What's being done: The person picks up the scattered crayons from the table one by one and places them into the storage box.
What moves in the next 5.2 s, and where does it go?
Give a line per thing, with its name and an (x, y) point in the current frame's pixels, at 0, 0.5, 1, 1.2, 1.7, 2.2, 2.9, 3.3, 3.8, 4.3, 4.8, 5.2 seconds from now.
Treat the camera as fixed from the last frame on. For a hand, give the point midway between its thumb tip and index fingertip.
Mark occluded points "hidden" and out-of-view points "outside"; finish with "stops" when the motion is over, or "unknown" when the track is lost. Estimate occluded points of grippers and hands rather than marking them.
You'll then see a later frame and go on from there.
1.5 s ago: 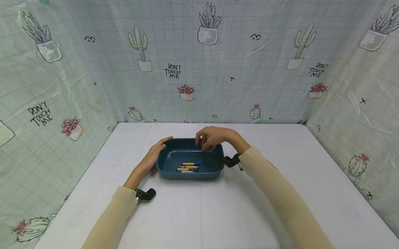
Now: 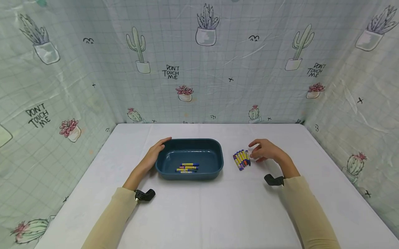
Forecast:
dark crayon with yellow wrapper: (248, 158) (248, 158) (248, 158) (248, 157) (249, 155) (249, 154) (247, 151) (241, 145) (227, 138) (211, 137) (201, 140) (193, 146)
right hand: (248, 152) (247, 155) (246, 155) (245, 154) (247, 152) (247, 150) (245, 149) (238, 142) (223, 135) (207, 137) (197, 140) (190, 147)

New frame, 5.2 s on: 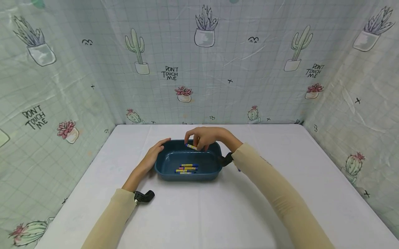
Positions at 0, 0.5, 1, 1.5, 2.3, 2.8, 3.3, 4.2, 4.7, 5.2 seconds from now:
dark crayon with yellow wrapper: (193, 147) (188, 156) (187, 159) (188, 160) stops
right hand: (189, 147) (182, 155) (182, 159) (183, 160) (184, 162) (184, 161) (191, 153) (227, 143) (243, 148) (243, 153)

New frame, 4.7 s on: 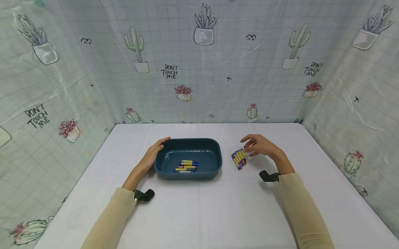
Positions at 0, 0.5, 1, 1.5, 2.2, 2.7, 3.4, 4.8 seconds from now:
dark crayon with yellow wrapper: (244, 156) (244, 156) (244, 154) (244, 153) (245, 152) (245, 152) (244, 150) (235, 143)
right hand: (242, 147) (242, 151) (242, 153) (241, 152) (242, 151) (242, 150) (241, 149) (231, 142)

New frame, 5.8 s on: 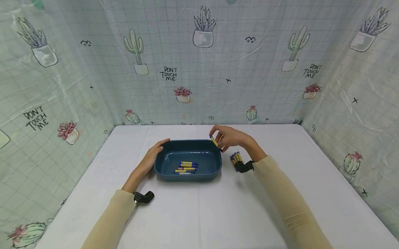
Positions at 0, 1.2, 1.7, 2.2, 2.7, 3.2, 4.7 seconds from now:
dark crayon with yellow wrapper: (216, 143) (192, 151) (189, 157) (189, 163) (189, 163) (188, 160) (191, 160)
right hand: (212, 142) (187, 150) (185, 158) (184, 163) (183, 163) (183, 159) (211, 137)

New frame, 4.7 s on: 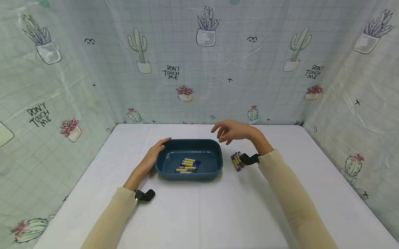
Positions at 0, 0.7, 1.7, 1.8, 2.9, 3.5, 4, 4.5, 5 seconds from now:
red crayon with yellow wrapper: (241, 158) (241, 158) (241, 158) (241, 158) (241, 157) (242, 155) (241, 152) (240, 148) (238, 144)
right hand: (214, 137) (236, 147) (240, 154) (240, 154) (239, 155) (240, 151) (239, 149) (237, 146) (236, 141)

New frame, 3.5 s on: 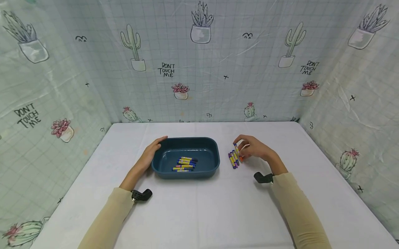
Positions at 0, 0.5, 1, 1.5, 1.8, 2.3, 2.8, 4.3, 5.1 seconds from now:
red crayon with yellow wrapper: (238, 152) (238, 149) (236, 146) (234, 142) (231, 139) (219, 132) (200, 135) (187, 155) (189, 157)
right hand: (236, 149) (235, 146) (234, 143) (232, 139) (228, 136) (215, 129) (195, 133) (181, 154) (183, 155)

